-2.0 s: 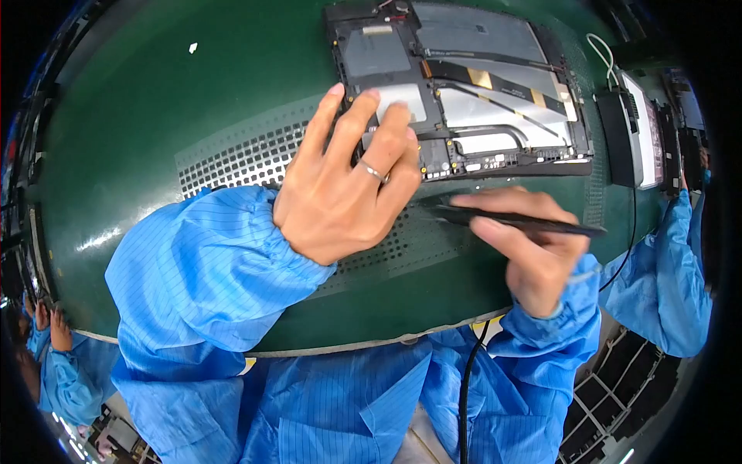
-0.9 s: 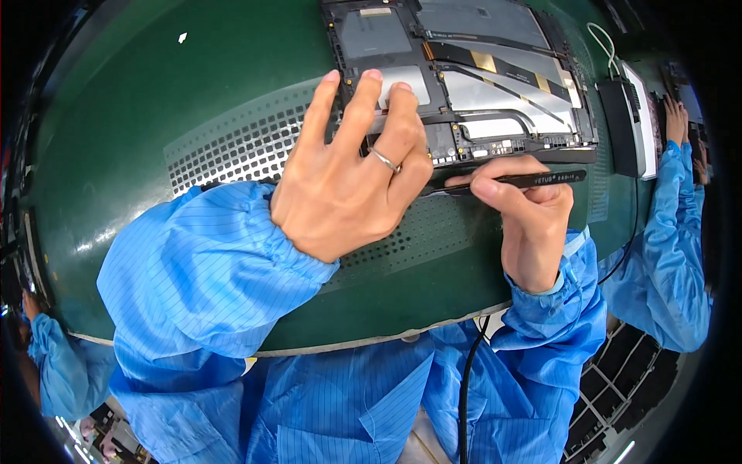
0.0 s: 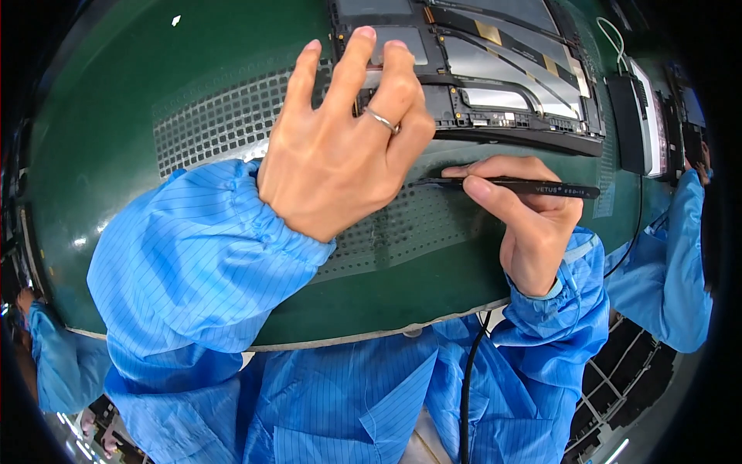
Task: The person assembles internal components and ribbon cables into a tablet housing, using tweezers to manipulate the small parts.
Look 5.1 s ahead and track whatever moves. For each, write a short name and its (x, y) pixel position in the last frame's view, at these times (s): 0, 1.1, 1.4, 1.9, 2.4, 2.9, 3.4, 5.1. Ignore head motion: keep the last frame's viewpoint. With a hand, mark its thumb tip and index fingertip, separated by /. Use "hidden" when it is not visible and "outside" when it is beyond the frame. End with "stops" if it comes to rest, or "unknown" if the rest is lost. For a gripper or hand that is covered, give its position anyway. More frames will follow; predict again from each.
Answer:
black tweezers: (516, 186) (649, 182) (670, 117) (669, 110) (674, 114) (675, 117) (679, 225) (440, 110)
tablet housing on black tray: (466, 67) (491, 57) (492, 51) (497, 49) (496, 49) (496, 49) (445, 25) (106, 3)
left hand: (365, 115)/(403, 81) (364, 128)/(436, 45) (369, 97)/outside (383, 89)/outside unknown
right hand: (475, 186)/(474, 173) (659, 202)/(650, 154) (670, 114)/(658, 79) (662, 102)/(651, 79) (650, 94)/(659, 84) (658, 101)/(655, 76) (642, 186)/(682, 178) (407, 109)/(407, 98)

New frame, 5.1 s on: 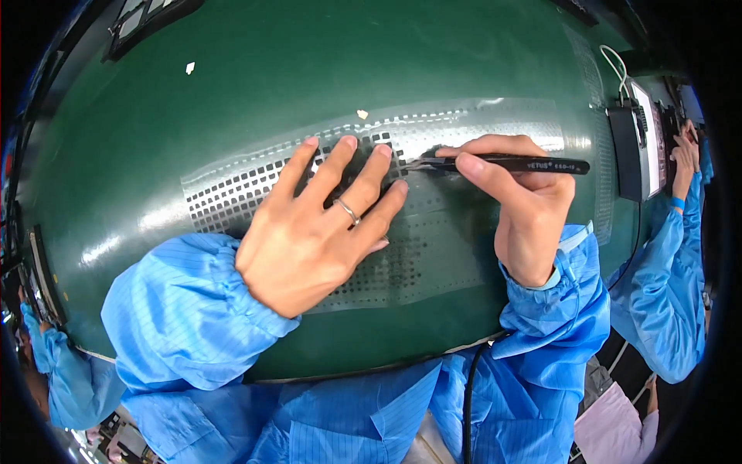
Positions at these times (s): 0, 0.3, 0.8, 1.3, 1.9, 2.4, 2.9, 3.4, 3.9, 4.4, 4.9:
black tweezers: (501, 164) (516, 161) (507, 168) (511, 150) (633, 43) outside hidden hidden hidden hidden hidden
tablet housing on black tray: (576, 9) (576, 9) (576, 9) (576, 9) (576, 9) outside outside (639, 125) (656, 150) (648, 142) (632, 130)
right hand: (474, 162)/(472, 151) (482, 162)/(481, 147) (473, 169)/(474, 154) (491, 151)/(485, 141) (631, 34)/(620, 24) outside unknown

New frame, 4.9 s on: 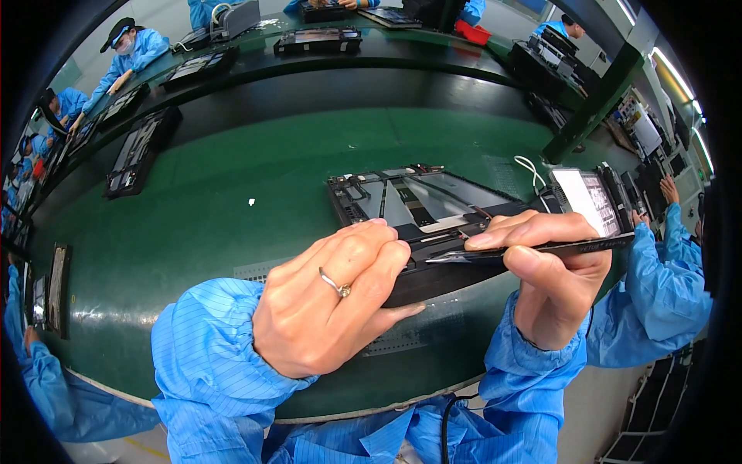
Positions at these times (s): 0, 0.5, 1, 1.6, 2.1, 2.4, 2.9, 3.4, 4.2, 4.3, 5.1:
black tweezers: (533, 249) (534, 248) (555, 235) (550, 171) (540, 236) (442, 318) (444, 312) (442, 305) (483, 244) stops
tablet housing on black tray: (427, 226) (434, 223) (461, 210) (468, 196) (403, 247) (402, 257) (395, 255) (399, 251) (412, 237) stops
left hand: (397, 302)/(404, 240) (395, 296)/(405, 254) (469, 298)/(510, 253) (343, 208)/(365, 171) (369, 298)/(370, 288) (374, 303)/(378, 289) (377, 296)/(379, 287) (374, 301)/(377, 287) (351, 288)/(359, 243) (352, 285)/(359, 240) (359, 285)/(361, 243)
right hand: (522, 256)/(522, 237) (518, 256)/(518, 236) (514, 208)/(538, 191) (552, 165)/(549, 160) (548, 235)/(531, 214) (419, 328)/(418, 320) (421, 323)/(421, 316) (437, 310)/(432, 306) (479, 244)/(473, 231) (469, 244)/(467, 229) (468, 244)/(466, 232)

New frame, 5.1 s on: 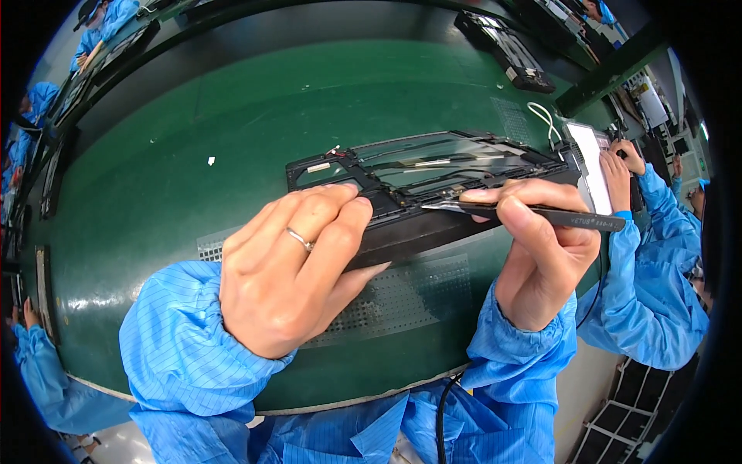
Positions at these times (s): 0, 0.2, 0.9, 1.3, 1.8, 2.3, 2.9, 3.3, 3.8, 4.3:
black tweezers: (526, 213) (528, 215) (551, 301) (489, 261) (435, 245) (382, 243) (375, 247) (369, 251) (504, 171) (518, 57)
tablet housing on black tray: (429, 194) (430, 194) (417, 185) (223, 33) (181, 57) (142, 87) stops
left hand: (359, 257)/(363, 206) (359, 257)/(363, 206) (307, 250)/(326, 188) (214, 68)/(219, 35) (278, 56)/(247, 36) (303, 309)/(317, 268) unknown
right hand: (513, 215)/(510, 197) (511, 217)/(510, 199) (514, 283)/(558, 271) (457, 248)/(469, 227) (411, 249)/(417, 231) (359, 247)/(360, 236) (351, 252)/(351, 238) (347, 252)/(347, 241) (506, 168)/(497, 159) (511, 48)/(509, 47)

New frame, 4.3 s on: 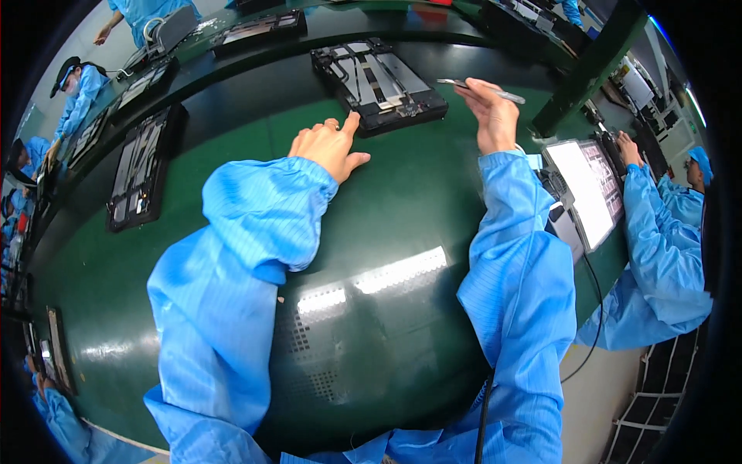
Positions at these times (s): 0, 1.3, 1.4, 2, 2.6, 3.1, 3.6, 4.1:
black tweezers: (481, 89) (627, 259) (601, 321) (570, 331) (550, 360) (529, 386) (523, 391) (647, 192)
tablet housing on black tray: (378, 84) (464, 325) (454, 333) (439, 309) (403, 325) (361, 365) (401, 362) (483, 226)
left hand: (363, 157)/(354, 118) (374, 345)/(384, 295) (370, 357)/(375, 314) unknown
right hand: (472, 82)/(471, 81) (635, 271)/(641, 233) (613, 338)/(614, 299) (552, 344)/(561, 317) (524, 367)/(537, 348) (507, 389)/(516, 371) (474, 355)/(498, 357) (642, 166)/(642, 151)

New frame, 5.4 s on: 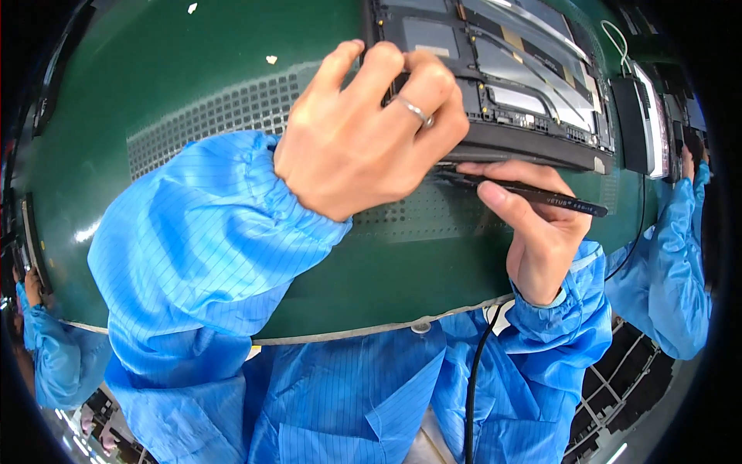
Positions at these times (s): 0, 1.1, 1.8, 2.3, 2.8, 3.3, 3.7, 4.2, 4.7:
black tweezers: (524, 191) (550, 183) (691, 156) (689, 146) (690, 146) (660, 232) (632, 293) (552, 208) (511, 196)
tablet housing on black tray: (487, 81) (484, 66) (577, 81) (571, 67) (571, 62) (570, 57) hidden outside hidden
left hand: (398, 113)/(440, 80) (380, 116)/(430, 73) (304, 96)/outside (310, 94)/outside unknown
right hand: (490, 195)/(491, 171) (566, 189)/(552, 173) (684, 148)/(679, 112) (678, 137)/(673, 103) (677, 139)/(671, 104) (625, 185)/(688, 175) (587, 230)/(654, 233) (510, 193)/(536, 171) (483, 210)/(490, 176)

